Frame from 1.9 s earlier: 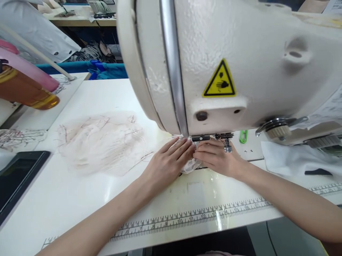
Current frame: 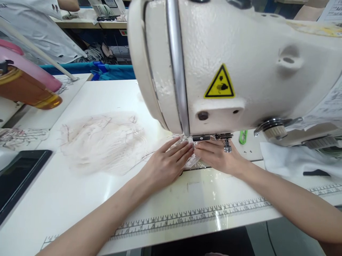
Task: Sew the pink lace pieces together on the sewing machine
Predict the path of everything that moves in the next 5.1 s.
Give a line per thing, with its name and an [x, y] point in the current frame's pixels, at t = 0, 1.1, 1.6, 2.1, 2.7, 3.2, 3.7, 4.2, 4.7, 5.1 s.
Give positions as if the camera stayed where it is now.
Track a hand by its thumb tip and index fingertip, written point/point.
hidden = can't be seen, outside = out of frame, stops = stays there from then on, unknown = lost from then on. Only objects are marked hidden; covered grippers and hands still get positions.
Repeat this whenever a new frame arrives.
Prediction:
pale pink lace piece: [185, 149] [182, 143] [183, 143] [181, 141] [181, 141] [180, 144] [180, 145] [182, 149] stops
left hand: [185, 161]/[195, 150] [187, 160]/[191, 146] [190, 161]/[193, 146] [189, 157]/[193, 144] [181, 156]/[189, 154] [181, 160]/[183, 161] [186, 162]/[187, 158] [184, 165]/[196, 149] stops
right hand: [202, 151]/[197, 154] [201, 153]/[195, 157] [203, 149]/[200, 149] [204, 144]/[200, 149] [202, 149]/[193, 152] [196, 159]/[193, 161] [193, 166]/[189, 171] [190, 168]/[190, 172] [194, 164]/[192, 169] [198, 160]/[194, 165]

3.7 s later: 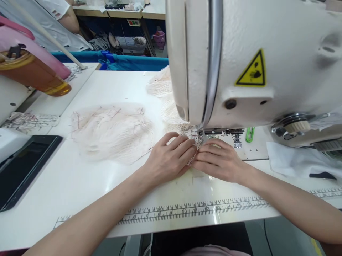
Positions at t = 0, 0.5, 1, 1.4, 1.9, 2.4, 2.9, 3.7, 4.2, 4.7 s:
pale pink lace piece: [187, 138] [189, 142] [190, 143] [191, 144] [192, 143] [189, 138] [188, 137] [184, 131] [180, 125] [177, 123]
left hand: [193, 155]/[194, 151] [190, 158]/[202, 143] [192, 157]/[201, 141] [195, 157]/[202, 140] [194, 158]/[202, 141] [195, 157]/[203, 146] [191, 150]/[193, 149] [191, 147]/[194, 142] [193, 151]/[200, 140] [193, 150]/[200, 138]
right hand: [199, 159]/[195, 164] [197, 161]/[196, 165] [200, 157]/[198, 162] [204, 154]/[200, 159] [210, 147]/[209, 153] [211, 145]/[209, 150] [205, 150]/[199, 155] [207, 145]/[200, 148] [209, 140]/[200, 140] [207, 140]/[201, 139]

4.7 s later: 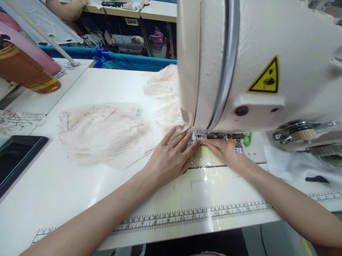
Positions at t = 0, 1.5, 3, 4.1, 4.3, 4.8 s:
pale pink lace piece: [176, 125] [177, 126] [175, 133] stops
pale pink lace piece: hidden hidden [114, 135] [203, 181] [207, 181] [194, 172]
left hand: [193, 153]/[199, 142] [192, 152]/[196, 137] [136, 147]/[137, 152] [198, 139]/[190, 145] [208, 163]/[206, 153] [197, 161]/[204, 144]
right hand: [207, 144]/[201, 142] [203, 151]/[200, 141] [211, 145]/[208, 142] [214, 140]/[208, 139] [219, 141]/[208, 141] [210, 143]/[203, 140]

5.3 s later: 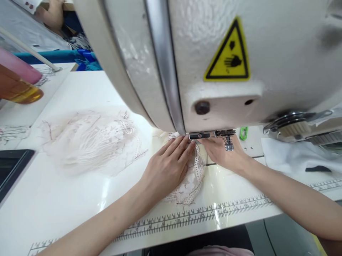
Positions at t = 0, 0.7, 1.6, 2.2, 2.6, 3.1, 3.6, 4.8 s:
pale pink lace piece: [186, 174] [186, 171] [182, 154] [181, 152] [178, 152] [178, 151] [178, 151] [177, 147]
left hand: [190, 160]/[195, 143] [189, 158]/[195, 142] [173, 181]/[174, 172] [200, 177]/[192, 172] [187, 167]/[189, 172] [184, 169]/[194, 163] [188, 168]/[195, 160] [172, 161]/[185, 151]
right hand: [201, 141]/[196, 134] [208, 140]/[199, 143] [203, 163]/[200, 155] [204, 162]/[201, 163] [199, 164]/[196, 162] [198, 164]/[195, 165] [200, 158]/[197, 158] [197, 155]/[193, 162]

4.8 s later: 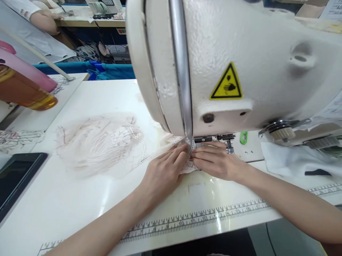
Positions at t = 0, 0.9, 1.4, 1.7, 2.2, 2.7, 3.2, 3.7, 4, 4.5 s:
left hand: [176, 164]/[189, 155] [189, 164]/[196, 149] [191, 161]/[197, 148] [190, 161]/[197, 156] [177, 157]/[189, 151] [189, 159]/[190, 160] [186, 161]/[196, 149] [176, 160]/[192, 147] [178, 162]/[193, 147] [186, 161]/[194, 146]
right hand: [200, 158]/[195, 165] [206, 151]/[202, 152] [206, 147]/[197, 151] [205, 148]/[197, 152] [200, 153]/[191, 157] [194, 160]/[192, 157] [198, 157]/[192, 162] [199, 158]/[192, 164] [199, 158]/[192, 164] [200, 156]/[194, 160]

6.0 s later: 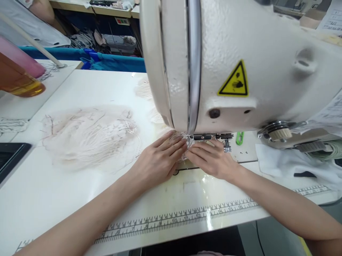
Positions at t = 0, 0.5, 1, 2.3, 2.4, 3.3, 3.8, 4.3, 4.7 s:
pale pink lace piece: [178, 142] [177, 140] [175, 139] [170, 139] [171, 139] [169, 136] [170, 134] [172, 151] [174, 170]
left hand: [179, 156]/[190, 148] [178, 154]/[187, 145] [180, 155]/[185, 142] [186, 158]/[191, 144] [186, 157]/[190, 144] [187, 155]/[189, 141] [186, 153]/[186, 138] unknown
right hand: [198, 152]/[189, 155] [200, 151]/[190, 155] [200, 149]/[188, 153] [195, 154]/[192, 148] [194, 156]/[191, 147] [193, 155]/[191, 141] [198, 147]/[198, 143] [201, 148]/[201, 144] [203, 145]/[195, 139]

